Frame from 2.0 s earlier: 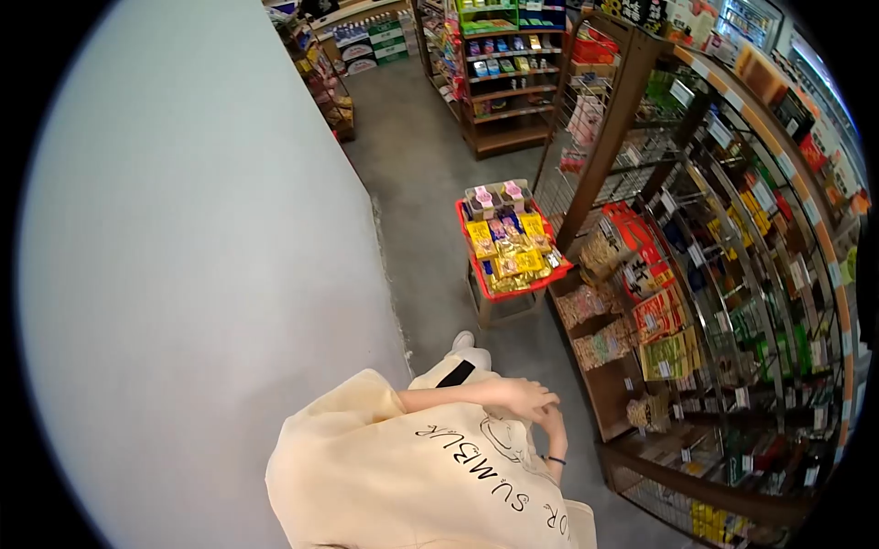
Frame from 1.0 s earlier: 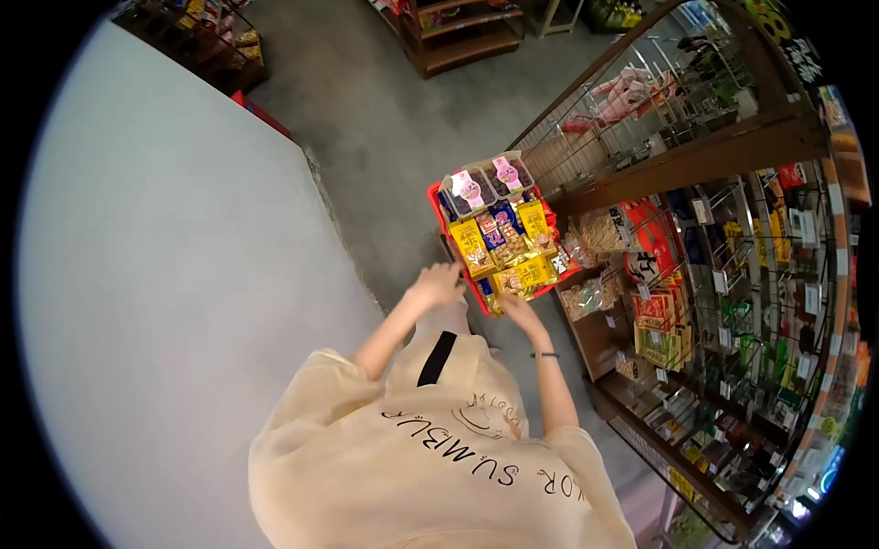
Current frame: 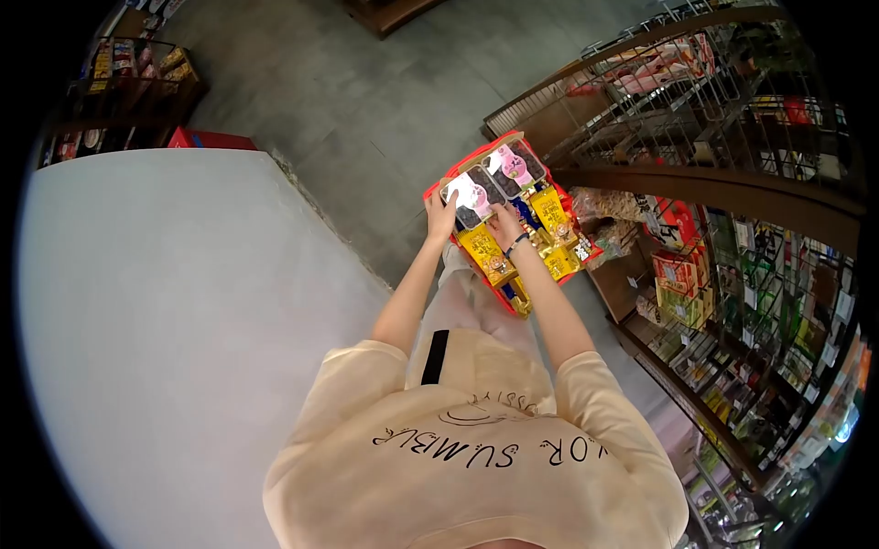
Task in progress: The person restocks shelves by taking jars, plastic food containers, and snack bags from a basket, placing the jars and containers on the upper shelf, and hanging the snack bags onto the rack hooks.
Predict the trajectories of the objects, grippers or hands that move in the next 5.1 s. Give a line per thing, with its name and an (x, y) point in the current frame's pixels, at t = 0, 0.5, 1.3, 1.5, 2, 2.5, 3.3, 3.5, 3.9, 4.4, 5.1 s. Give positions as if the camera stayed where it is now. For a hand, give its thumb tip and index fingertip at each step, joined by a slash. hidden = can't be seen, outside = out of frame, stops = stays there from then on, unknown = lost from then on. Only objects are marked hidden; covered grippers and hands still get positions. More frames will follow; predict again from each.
clear plastic food container with pink label: (471, 196) (476, 229) (622, 350) (656, 393) (704, 466) (746, 488) hidden hidden hidden hidden hidden
left hand: (456, 190)/(441, 183) (457, 227)/(447, 217) (600, 371)/(599, 342) (636, 412)/(646, 392) (691, 468)/(702, 467) (743, 489)/(751, 487) unknown
right hand: (489, 204)/(492, 200) (498, 231)/(502, 229) (645, 351)/(641, 324) (671, 392)/(672, 365) (701, 479)/(717, 450) (730, 494)/(749, 485) unknown

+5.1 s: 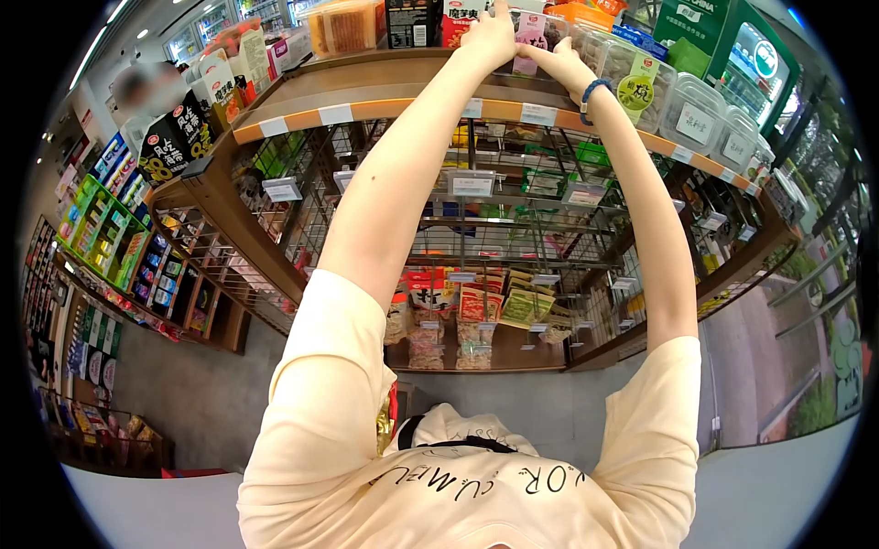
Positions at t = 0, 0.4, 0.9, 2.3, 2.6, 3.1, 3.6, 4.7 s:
left hand: (521, 46)/(496, 4) (522, 45)/outside (515, 50)/outside (486, 480)/(477, 461) (452, 490)/(439, 471) (355, 487)/(344, 477) (300, 458)/(290, 444) (290, 389)/(294, 393)
right hand: (508, 49)/(566, 40) (510, 50)/(572, 35) (514, 39)/(539, 23) (520, 461)/(519, 442) (463, 455)/(461, 434) (359, 476)/(358, 465) (353, 438)/(354, 427) (303, 361)/(311, 361)

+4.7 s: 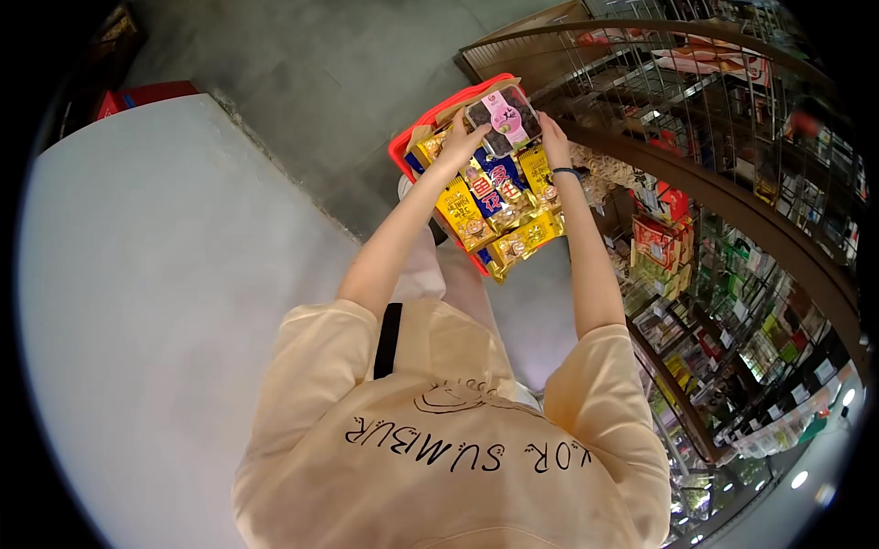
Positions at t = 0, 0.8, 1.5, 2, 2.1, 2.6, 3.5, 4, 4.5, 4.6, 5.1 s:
clear plastic food container with pink label: (504, 119) (560, 202) (647, 398) (663, 445) (667, 451) (698, 490) (779, 488) (804, 442) (807, 425) stops
left hand: (491, 126)/(463, 111) (545, 224)/(520, 171) (628, 401)/(646, 387) (650, 449)/(671, 444) (654, 454)/(676, 449) (688, 484)/(708, 488) (776, 493)/(792, 497) (804, 449)/(824, 443) (808, 422)/(831, 419) stops
right hand: (542, 113)/(535, 111) (584, 220)/(586, 197) (633, 397)/(649, 385) (645, 436)/(658, 430) (649, 443)/(662, 438) (679, 478)/(693, 483) (775, 473)/(778, 480) (798, 441)/(801, 435) (802, 436)/(798, 424) (801, 435)/(802, 420) (801, 434)/(806, 428)

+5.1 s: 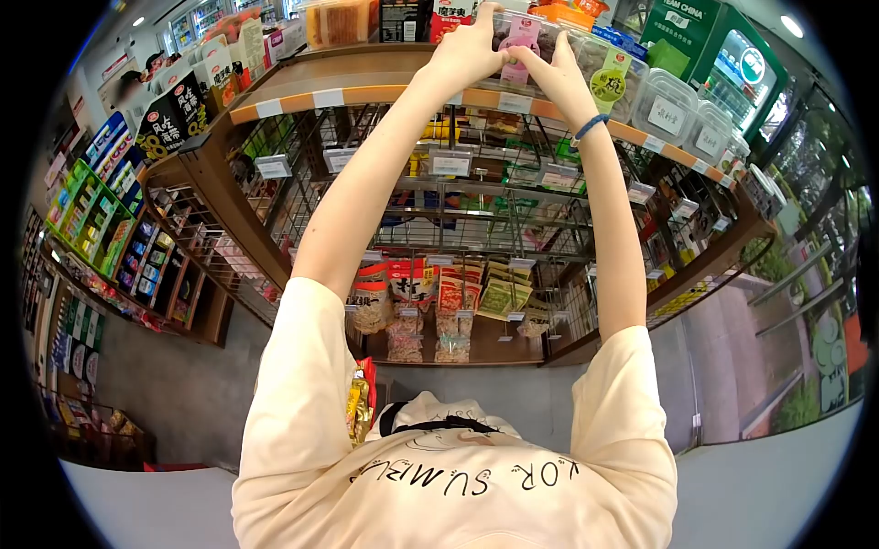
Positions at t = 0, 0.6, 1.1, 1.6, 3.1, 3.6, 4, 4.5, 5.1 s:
left hand: (510, 48)/(491, 4) (509, 55)/(491, 7) (450, 115)/(440, 90) (460, 449)/(459, 448) (370, 488)/(361, 476) (338, 458)/(332, 449) (337, 421)/(327, 415) (344, 412)/(336, 410) (340, 411)/(341, 414)
right hand: (509, 53)/(564, 32) (511, 56)/(558, 32) (520, 273)/(517, 255) (498, 429)/(491, 424) (417, 467)/(412, 449) (367, 454)/(368, 438) (371, 430)/(374, 419) (365, 403)/(370, 403) (355, 399)/(361, 401)

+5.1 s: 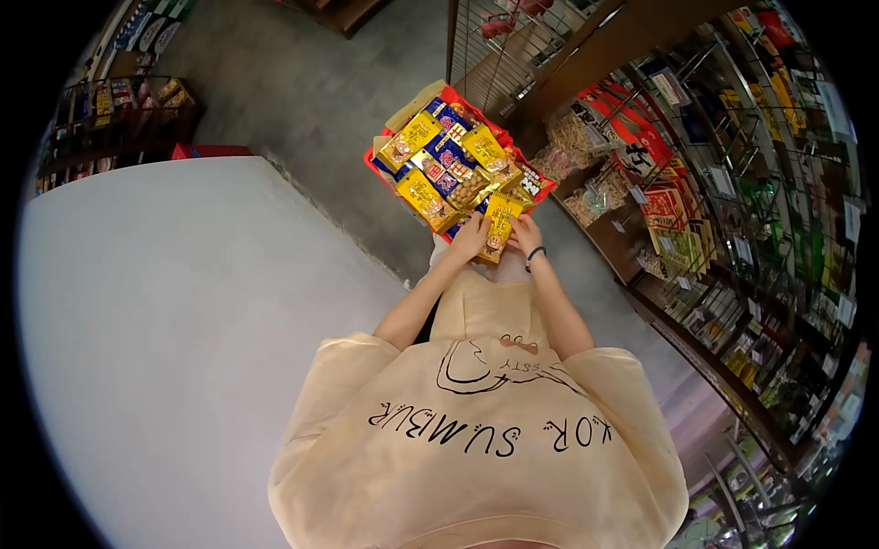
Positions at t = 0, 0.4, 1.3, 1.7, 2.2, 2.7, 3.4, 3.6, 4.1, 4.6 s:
bunch of yellow snack bags: (497, 228) (469, 258) (551, 368) (604, 397) (632, 430) (659, 397) (750, 236) (772, 194) (787, 156) (808, 140)
left hand: (489, 219)/(482, 219) (465, 228)/(462, 225) (540, 342)/(543, 325) (600, 374)/(591, 361) (641, 412)/(642, 399) (663, 377)/(669, 362) (750, 205)/(753, 186) (774, 159)/(771, 159) (787, 123)/(783, 116) (801, 94)/(801, 79)
right hand: (509, 215)/(509, 218) (490, 234)/(487, 237) (571, 349)/(570, 336) (620, 385)/(624, 374) (644, 420)/(648, 409) (670, 388)/(671, 366) (759, 218)/(756, 198) (778, 181)/(770, 162) (797, 142)/(783, 125) (820, 127)/(808, 109)

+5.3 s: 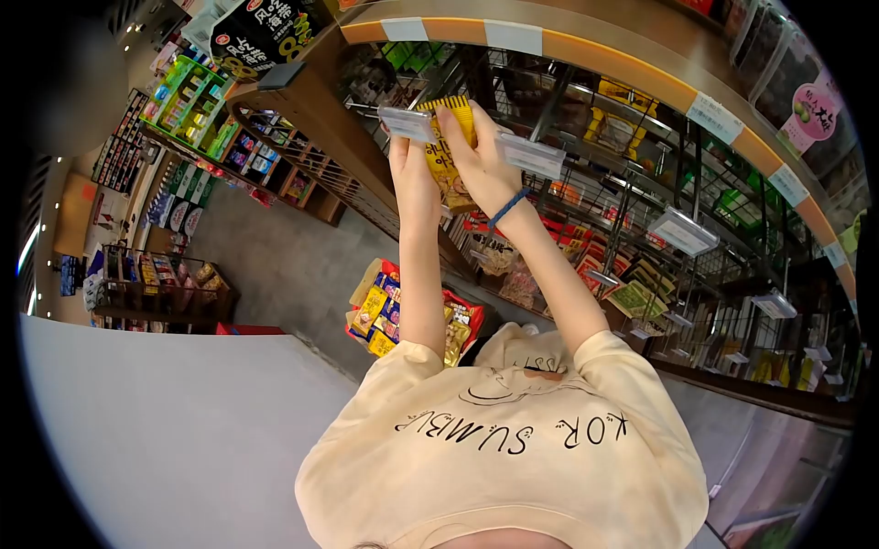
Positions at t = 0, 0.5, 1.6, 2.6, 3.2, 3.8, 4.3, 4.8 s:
bunch of yellow snack bags: (452, 151) (461, 137) (501, 91) (501, 86) (502, 81) (502, 81) hidden hidden
left hand: (420, 121)/(423, 110) (439, 108)/(435, 93) (489, 57)/(487, 46) (485, 68)/(483, 48) (466, 250)/(474, 232) (442, 420)/(446, 413) (404, 409)/(410, 405) (374, 360)/(379, 355)
right hand: (442, 118)/(448, 115) (460, 103)/(465, 105) (499, 48)/(509, 61) (498, 55)/(508, 68) (504, 177)/(516, 157) (457, 396)/(458, 386) (427, 396)/(429, 392) (393, 347)/(398, 339)

